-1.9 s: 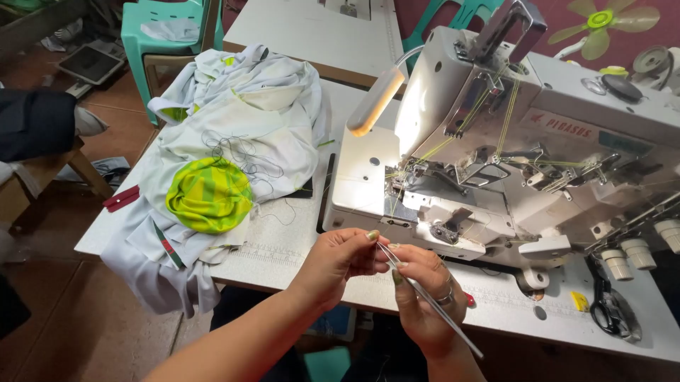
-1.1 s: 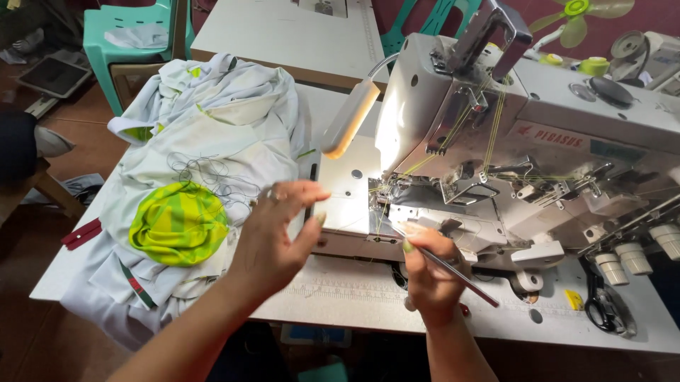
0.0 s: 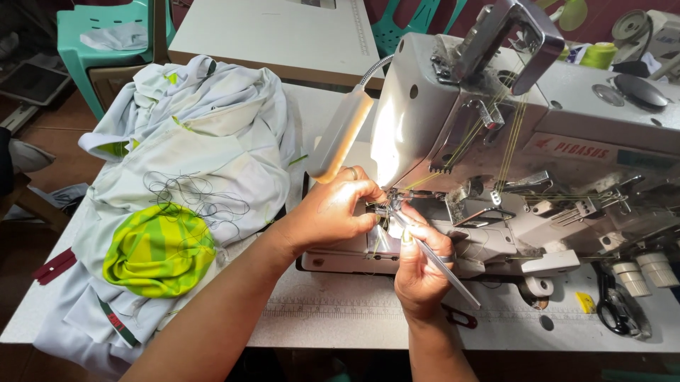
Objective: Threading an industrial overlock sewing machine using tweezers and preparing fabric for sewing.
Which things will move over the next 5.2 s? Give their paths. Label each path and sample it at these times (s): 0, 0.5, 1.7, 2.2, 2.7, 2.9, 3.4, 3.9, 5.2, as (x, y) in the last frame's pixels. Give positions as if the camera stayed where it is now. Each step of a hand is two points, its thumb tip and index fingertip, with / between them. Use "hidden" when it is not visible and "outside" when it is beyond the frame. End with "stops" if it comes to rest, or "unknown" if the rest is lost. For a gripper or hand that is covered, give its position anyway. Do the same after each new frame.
metal tweezers: (436, 260) (434, 260) (433, 261) (433, 260) (432, 263) (432, 263) (433, 262) (442, 268) (458, 302)
left hand: (368, 219)/(382, 205) (369, 219)/(382, 203) (376, 224)/(380, 205) (377, 225)/(380, 205) (378, 227)/(380, 206) (379, 226)/(378, 205) (378, 225)/(382, 205) (363, 196)/(371, 186) (359, 219)/(375, 227)
right hand: (411, 239)/(412, 229) (410, 239)/(410, 229) (407, 239)/(409, 232) (408, 240)/(409, 229) (406, 241)/(409, 229) (406, 241)/(409, 232) (406, 241)/(410, 232) (414, 245)/(416, 236) (422, 272)/(424, 268)

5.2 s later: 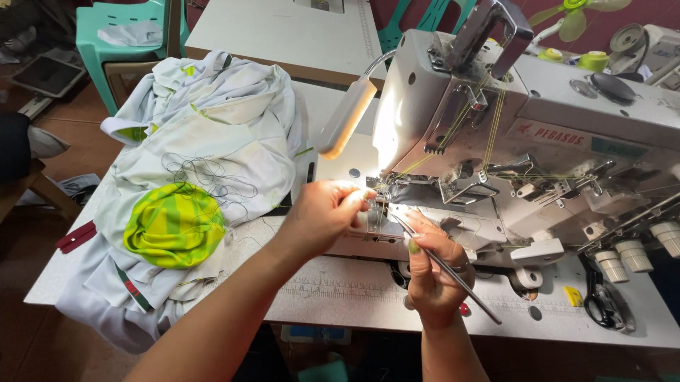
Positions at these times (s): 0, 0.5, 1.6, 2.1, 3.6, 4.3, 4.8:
metal tweezers: (446, 270) (417, 243) (417, 239) (416, 238) (520, 323) stops
left hand: (360, 198)/(374, 207) (373, 193)/(381, 186) (369, 194)/(384, 185) (376, 197)/(376, 189) (381, 189)/(371, 196) (384, 186)/(374, 189) (383, 187)/(383, 184)
right hand: (414, 244)/(416, 240) (395, 212)/(397, 215) (400, 221)/(402, 211) (395, 212)/(397, 212) (492, 300)/(496, 296) stops

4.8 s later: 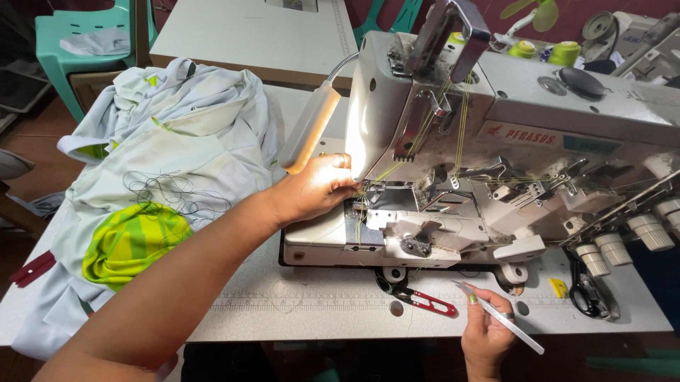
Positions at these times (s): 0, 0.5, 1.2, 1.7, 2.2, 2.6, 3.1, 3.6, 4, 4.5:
metal tweezers: (499, 316) (499, 317) (497, 316) (497, 316) (495, 316) (496, 317) (496, 319) (498, 323) (393, 244) (370, 233)
neon yellow sewing thread: (359, 194) (347, 187) (358, 199) (359, 195) (360, 195) (304, 192) (343, 201) (344, 205) (357, 217) (354, 219)
left hand: (358, 192)/(358, 188) (329, 187)/(334, 186) (348, 197)/(363, 192) (349, 197)/(364, 186) (355, 194)/(358, 191) (233, 195)/(239, 197) (334, 200)/(318, 195) (313, 196)/(320, 171) (348, 225)/(344, 224) (344, 229)/(338, 226)
right hand: (473, 297)/(475, 292) (472, 298)/(475, 293) (472, 299)/(474, 292) (470, 298)/(473, 293) (470, 298)/(471, 292) (470, 300)/(472, 294) (468, 302)/(471, 295) (473, 304)/(472, 297) (376, 225)/(375, 217) (362, 209)/(372, 209)

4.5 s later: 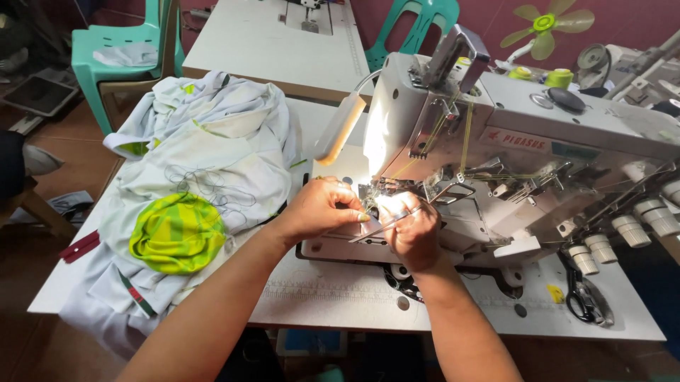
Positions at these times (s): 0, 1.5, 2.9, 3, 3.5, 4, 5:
metal tweezers: (385, 226) outside (386, 279) (389, 280) (411, 291) (399, 338) (421, 318)
red thread snips: (432, 300) (432, 300) (432, 300) (432, 300) (432, 300) (432, 300) (419, 296)
neon yellow sewing thread: (371, 212) (390, 301) (383, 224) (383, 224) (390, 247) (382, 261) (366, 249)
left hand: (362, 220)/(357, 218) (331, 220)/(338, 209) (368, 185)/(368, 190) (365, 185)/(366, 187) (349, 201)/(350, 201) (256, 197)/(257, 203) (363, 292)/(367, 296)
right hand: (378, 204)/(386, 205) outside (381, 273)/(379, 277) (384, 275)/(380, 281) (393, 285)/(388, 281) (392, 334)/(382, 320) (426, 304)/(419, 288)

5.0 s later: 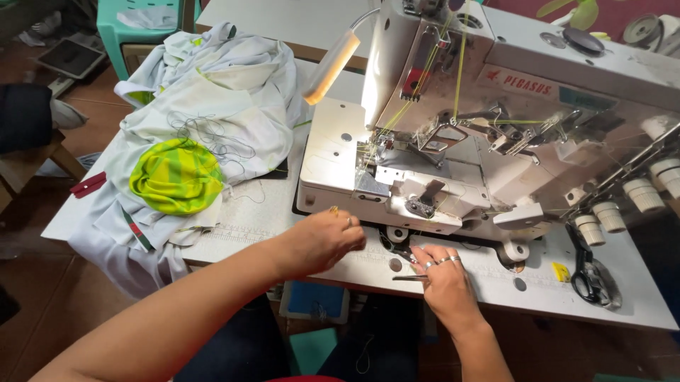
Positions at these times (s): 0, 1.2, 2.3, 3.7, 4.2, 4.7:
metal tweezers: (412, 278) (416, 267) (459, 250) (431, 187) (429, 180) (415, 193)
red thread snips: (414, 259) (410, 262) hidden (457, 272) stops
neon yellow sewing thread: (359, 202) (344, 209) (365, 205) (369, 158) (376, 158) (370, 149)
left hand: (353, 243)/(356, 247) (348, 244)/(350, 246) (355, 215)/(362, 203) (351, 150)/(357, 137) (366, 160)/(366, 151) (366, 147)/(357, 159)
right hand: (418, 264)/(414, 249) (393, 271)/(396, 252) (410, 241)/(420, 231) (399, 176)/(404, 176) (398, 166)/(403, 167) (380, 169)/(387, 172)

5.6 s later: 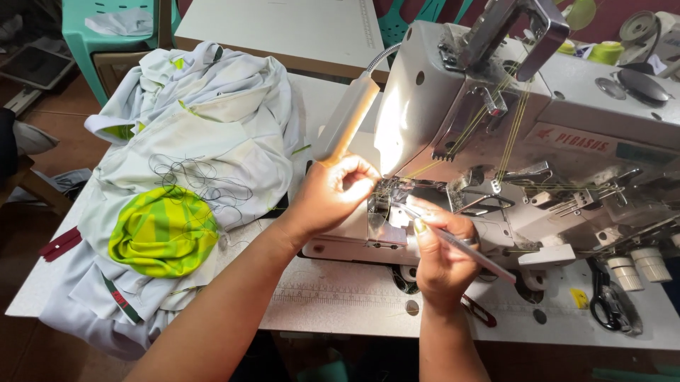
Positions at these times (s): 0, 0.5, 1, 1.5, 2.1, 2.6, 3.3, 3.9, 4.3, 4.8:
metal tweezers: (457, 242) (450, 228) (452, 225) (452, 226) (449, 226) (449, 226) (475, 323) (358, 228) (423, 334) outside
neon yellow sewing thread: (384, 189) (384, 200) (386, 199) (385, 198) (382, 195) (384, 195) (354, 193) (345, 206) (379, 265) (403, 376)
left hand: (372, 185)/(374, 185) (380, 203)/(382, 191) (377, 201)/(382, 191) (367, 191)/(384, 189) (379, 192)/(385, 189) (381, 191)/(377, 190) (327, 187)/(339, 151) (333, 202)/(312, 199) (324, 152)/(328, 112) (388, 301)/(415, 299)
right hand: (419, 220)/(422, 220) (415, 211)/(420, 213) (417, 208)/(421, 209) (416, 210)/(420, 211) (415, 210)/(418, 211) (415, 210)/(418, 211) (443, 313)/(444, 306) (375, 228)/(383, 226) (399, 311)/(394, 310) outside

